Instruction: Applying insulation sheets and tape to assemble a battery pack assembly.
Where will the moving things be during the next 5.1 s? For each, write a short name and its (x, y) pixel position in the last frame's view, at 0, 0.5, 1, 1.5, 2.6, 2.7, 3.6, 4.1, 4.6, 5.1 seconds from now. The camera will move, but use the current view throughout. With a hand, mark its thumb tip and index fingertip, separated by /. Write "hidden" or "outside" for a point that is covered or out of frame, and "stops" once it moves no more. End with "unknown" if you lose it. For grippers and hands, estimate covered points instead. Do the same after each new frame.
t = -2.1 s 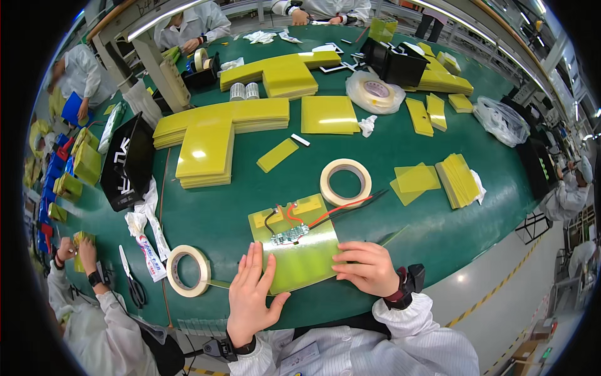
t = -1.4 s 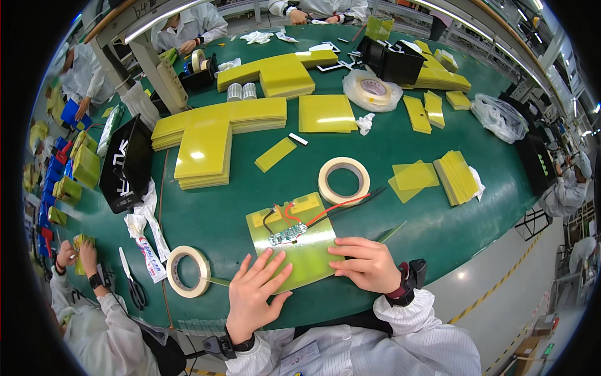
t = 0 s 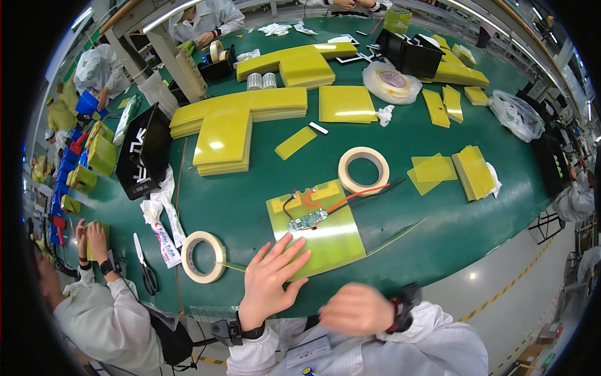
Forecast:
right hand: (330, 315)/(326, 312) (280, 322)/(275, 313) (279, 309)/(275, 302) (339, 298)/(339, 291) (360, 267)/(362, 268) (361, 268)/(360, 266) (357, 276)/(350, 264) (355, 261)/(346, 239) (354, 256)/(344, 234) (347, 252)/(342, 232)

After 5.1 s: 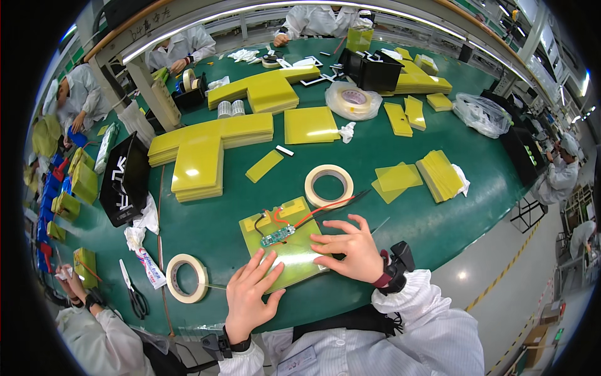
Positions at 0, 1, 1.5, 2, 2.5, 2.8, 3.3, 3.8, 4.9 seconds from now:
right hand: (319, 264)/(312, 246) (255, 339)/(247, 329) (246, 328)/(242, 323) (252, 320)/(244, 314) (258, 322)/(251, 314) (281, 330)/(280, 322) (288, 298)/(284, 293) (291, 298)/(285, 291) (302, 295)/(291, 288)

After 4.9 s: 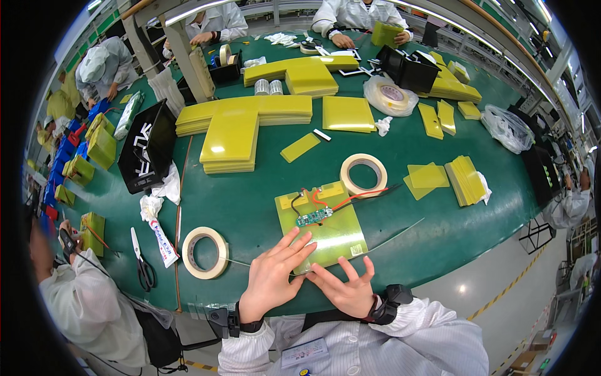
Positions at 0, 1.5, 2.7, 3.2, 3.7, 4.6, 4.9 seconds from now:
battery pack with yellow insulation sheets: (320, 227) (315, 228) (312, 228) (315, 229) (313, 228) (297, 231) (296, 232)
roll of cream masking tape: (363, 176) (363, 176) (363, 176) (363, 176) (362, 177) (417, 193) (406, 193)
left hand: (301, 274)/(316, 246) (296, 274)/(294, 225) (284, 273)/(219, 248) (289, 256)/(262, 228) (291, 252)/(272, 227) (271, 254)/(258, 232) (272, 255)/(257, 233)
right hand: (323, 282)/(314, 274) (377, 233)/(380, 226) (349, 218)/(345, 196) (356, 208)/(353, 190) (354, 199)/(358, 195) (376, 181)/(393, 171) (363, 218)/(373, 215)

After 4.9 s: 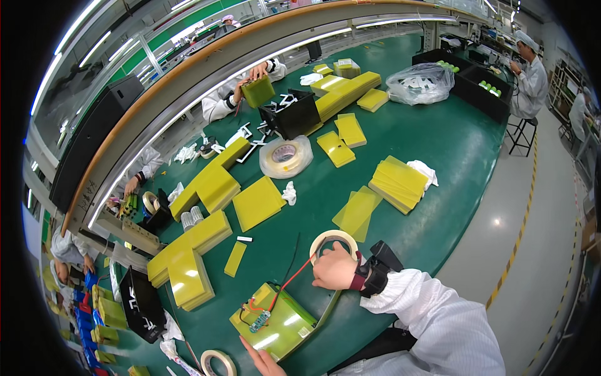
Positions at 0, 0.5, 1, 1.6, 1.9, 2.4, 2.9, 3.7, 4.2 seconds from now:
battery pack with yellow insulation sheets: (273, 322) (274, 322) (276, 319) (279, 317) (281, 315) (285, 314) (277, 322) (273, 325) (278, 321)
roll of cream masking tape: (333, 250) (331, 228) (337, 222) stops
left hand: (263, 349)/(245, 337) (266, 348)/(248, 336) (270, 346)/(250, 334) (274, 344)/(253, 331) (257, 335)/(257, 319) (254, 333)/(253, 317) (250, 349)/(247, 332) (251, 369)/(248, 349) (250, 371)/(259, 340)
right hand: (317, 285)/(327, 276) (328, 256)/(316, 253) (304, 299)/(313, 293) (299, 289)/(282, 278) (293, 282)/(278, 263) (286, 268)/(277, 267) (311, 300)/(304, 284) (335, 345)/(320, 315) (330, 340)/(318, 308)

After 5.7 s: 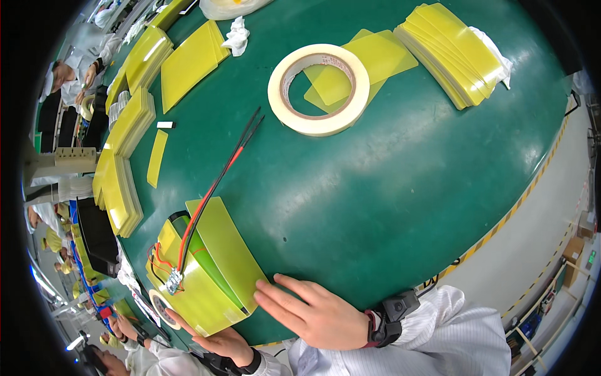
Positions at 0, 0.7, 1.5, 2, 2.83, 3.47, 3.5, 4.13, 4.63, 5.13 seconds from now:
battery pack with yellow insulation sheets: (205, 268) (206, 273) (206, 269) (206, 267) (226, 243) (234, 256) (233, 259) (231, 271) (222, 306) (242, 338)
left hand: (186, 338)/(167, 308) (192, 334)/(183, 307) (193, 325)/(180, 296) (196, 323)/(180, 294) (173, 242)/(185, 226) (177, 249)/(188, 234) (176, 252)/(187, 236) (174, 260)/(184, 244) (183, 296)/(182, 272) (241, 366)/(214, 336)
right hand: (291, 320)/(268, 289) (285, 323)/(254, 285) (245, 246)/(227, 245) (204, 249)/(203, 216) (203, 187)/(208, 193) (207, 205)/(213, 201) (207, 208)/(213, 203) (212, 219)/(213, 211) (221, 282)/(209, 242) (289, 359)/(252, 332)

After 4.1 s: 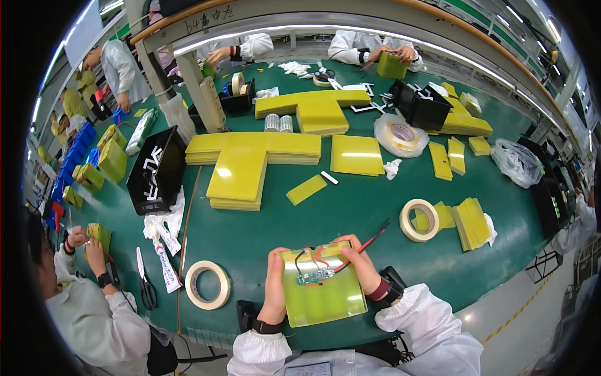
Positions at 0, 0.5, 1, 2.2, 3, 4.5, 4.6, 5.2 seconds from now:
battery pack with yellow insulation sheets: (323, 285) (326, 299) (331, 325) (343, 347) (341, 347) (330, 354) stops
left hand: (276, 255)/(289, 251) (288, 281)/(291, 266) (298, 355)/(289, 323) outside outside/(274, 365) (286, 321)/(274, 303) (284, 323)/(270, 303) (271, 318)/(266, 301)
right hand: (341, 248)/(334, 245) (350, 280)/(346, 257) (357, 348)/(361, 312) (394, 328)/(363, 320) (359, 366)/(394, 314) unknown

